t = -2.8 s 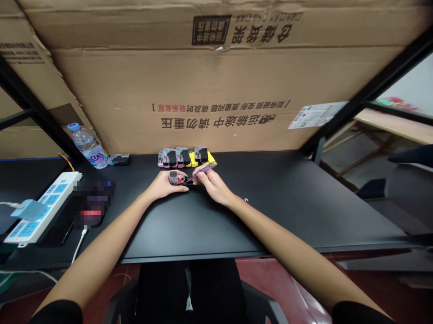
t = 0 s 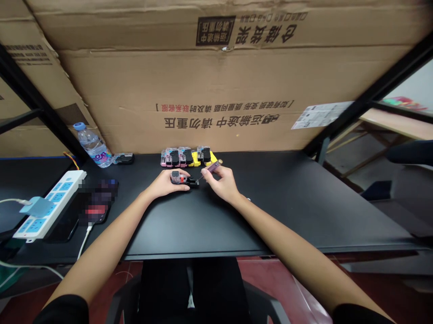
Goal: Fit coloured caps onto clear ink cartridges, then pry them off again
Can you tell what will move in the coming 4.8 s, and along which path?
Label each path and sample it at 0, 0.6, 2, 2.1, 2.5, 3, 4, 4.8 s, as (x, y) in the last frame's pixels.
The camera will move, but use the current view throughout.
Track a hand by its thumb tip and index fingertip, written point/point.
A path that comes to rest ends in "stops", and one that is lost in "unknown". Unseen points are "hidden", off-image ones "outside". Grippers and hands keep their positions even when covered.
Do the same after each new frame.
purple-handled screwdriver: (210, 169) (205, 170) (213, 169) (214, 168) (221, 165) (211, 169) (200, 182) (206, 186)
clear ink cartridge with red part: (179, 178) (172, 171) (173, 172) (173, 173) (173, 173) (177, 177) (184, 180) (187, 182)
black cartridge cap: (193, 183) (184, 173) (186, 178) (186, 178) (187, 179) (191, 182) (191, 186) (178, 184)
small black rubber ring: hidden (189, 190) (209, 187) (212, 187) (219, 185) hidden hidden hidden
left hand: (190, 189)/(189, 178) (182, 177)/(179, 171) (181, 182)/(178, 174) (182, 182)/(177, 173) (182, 182)/(178, 174) (183, 186)/(182, 178) (186, 188)/(188, 182) (186, 189)/(186, 183)
right hand: (202, 169)/(205, 174) (199, 172)/(198, 175) (207, 170)/(212, 177) (209, 171)/(214, 177) (216, 169)/(224, 174) (206, 169)/(206, 175) (195, 185)/(193, 187) (196, 183)/(193, 185)

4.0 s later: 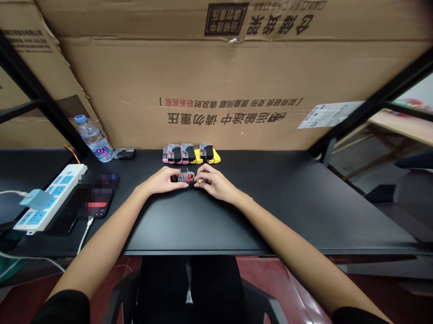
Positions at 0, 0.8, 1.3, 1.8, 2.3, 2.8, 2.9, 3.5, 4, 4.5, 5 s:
purple-handled screwdriver: (202, 180) (208, 184) (208, 182) (209, 183) (207, 182) (203, 183) (204, 183) (202, 182) (202, 182) (222, 163) (242, 158)
clear ink cartridge with red part: (186, 177) (189, 179) (189, 179) (187, 179) (187, 178) (186, 176) (186, 176) (186, 179) (184, 178) (163, 152) (148, 156)
black cartridge cap: (192, 184) (179, 181) (180, 180) (178, 180) (177, 180) (190, 184) (190, 183) (192, 185) (193, 184) (215, 166) (233, 162)
left hand: (188, 186)/(189, 180) (187, 187)/(188, 180) (187, 186)/(185, 181) (186, 187)/(185, 182) (185, 184)/(177, 181) (186, 182)/(180, 180) (187, 182)/(181, 180) (186, 186)/(182, 181) (186, 185)/(183, 180) (168, 157)/(167, 149) (152, 157)/(145, 151)
right hand: (196, 183)/(194, 184) (198, 181)/(195, 182) (198, 180)/(196, 183) (197, 182)/(198, 186) (197, 183)/(195, 184) (198, 181)/(193, 183) (198, 181)/(193, 183) (197, 180)/(193, 181) (197, 180)/(198, 183) (217, 161)/(216, 163) (237, 158)/(239, 161)

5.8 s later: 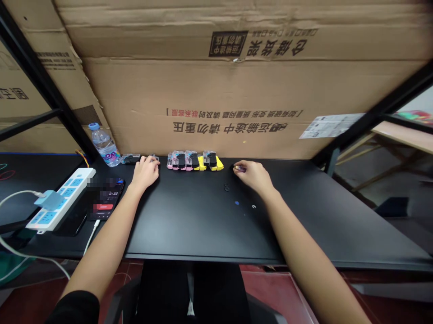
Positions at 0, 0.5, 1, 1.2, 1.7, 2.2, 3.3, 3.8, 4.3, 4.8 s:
purple-handled screwdriver: (240, 168) (251, 162) (245, 162) (230, 165) (212, 176) (235, 166) (226, 172) (213, 184) (210, 188) (219, 179)
black cartridge cap: (235, 169) (240, 169) (232, 162) stops
clear ink cartridge with red part: (206, 157) (206, 157) (206, 157) (206, 157) (208, 157) (224, 149) (199, 168) (188, 177) (188, 182) (189, 186)
black cartridge cap: (212, 159) (212, 159) (212, 159) (212, 159) (213, 160) (232, 151) (207, 171) (201, 181) (203, 186) (203, 195)
left hand: (157, 166)/(162, 166) (157, 162)/(161, 153) (162, 161)/(167, 154) (166, 162)/(172, 159) (171, 166)/(174, 160) (171, 168)/(174, 160) (187, 173)/(190, 165) (191, 176)/(191, 173) (196, 195)/(195, 183) (199, 199)/(198, 188)
right hand: (236, 170)/(234, 168) (247, 164)/(242, 161) (240, 161)/(237, 161) (223, 164)/(220, 163) (209, 176)/(207, 169) (229, 162)/(224, 153) (212, 171)/(212, 170) (204, 186)/(200, 166) (201, 191)/(195, 173) (220, 163)/(210, 176)

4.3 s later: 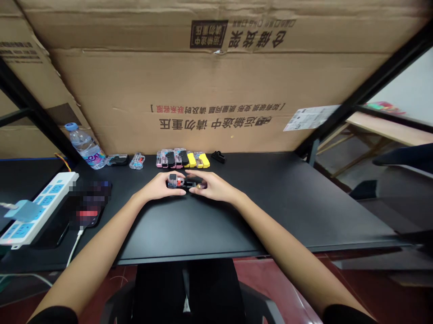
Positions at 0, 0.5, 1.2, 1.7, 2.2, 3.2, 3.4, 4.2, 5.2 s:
purple-handled screwdriver: (199, 185) (207, 176) (205, 170) (207, 175) (206, 176) (200, 175) stops
black cartridge cap: (191, 184) (192, 193) (193, 195) (193, 195) (193, 195) (194, 196) (195, 195) (193, 190) (191, 187)
left hand: (185, 193)/(184, 181) (189, 197)/(187, 186) (189, 199)/(187, 190) (188, 200)/(187, 189) (188, 201)/(189, 188) (189, 201)/(190, 189) (189, 201)/(190, 190) (190, 197)/(190, 183) (189, 193)/(188, 181)
right hand: (191, 189)/(184, 171) (207, 159)/(198, 173) (199, 168)/(197, 176) (203, 179)/(198, 180) (202, 181)/(196, 183) (191, 177)/(191, 181) (189, 178)/(190, 183) (195, 176)/(193, 183) (190, 180)/(189, 183)

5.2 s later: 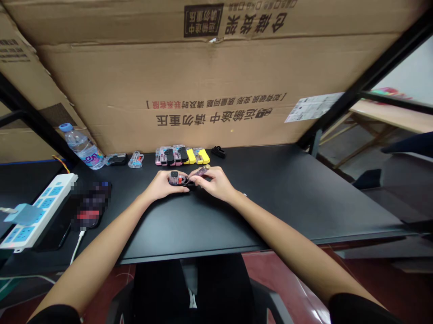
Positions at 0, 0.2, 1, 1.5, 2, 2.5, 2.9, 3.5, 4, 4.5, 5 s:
purple-handled screwdriver: (200, 172) (199, 173) (205, 167) (211, 162) (207, 160) (207, 160) (212, 164) (215, 164) (208, 164) (197, 179) (197, 180)
clear ink cartridge with red part: (177, 179) (177, 178) (178, 179) (175, 178) (167, 170) (167, 169) (167, 169) (169, 172) (176, 174) (181, 177) (179, 177)
black cartridge cap: (191, 184) (191, 184) (192, 184) (190, 182) (179, 170) (179, 170) (179, 170) (182, 171) (189, 179) (189, 184) (188, 184)
small black rubber ring: hidden hidden hidden (195, 172) (187, 190) (187, 190) (187, 190) (211, 181) hidden hidden hidden
left hand: (189, 191)/(188, 178) (189, 190)/(187, 178) (189, 191)/(188, 177) (186, 186)/(185, 178) (176, 175)/(173, 169) (176, 175)/(173, 170) (177, 175)/(173, 170) (180, 179)/(178, 166) (183, 183)/(182, 171) (184, 185)/(184, 177) (182, 185)/(182, 178)
right hand: (189, 177)/(189, 180) (189, 178)/(189, 181) (197, 167)/(198, 177) (201, 160)/(203, 170) (201, 161)/(197, 162) (203, 163)/(204, 168) (205, 165)/(204, 171) (211, 166)/(217, 172) (206, 167)/(200, 171) (190, 184)/(190, 184) (189, 185)/(190, 185)

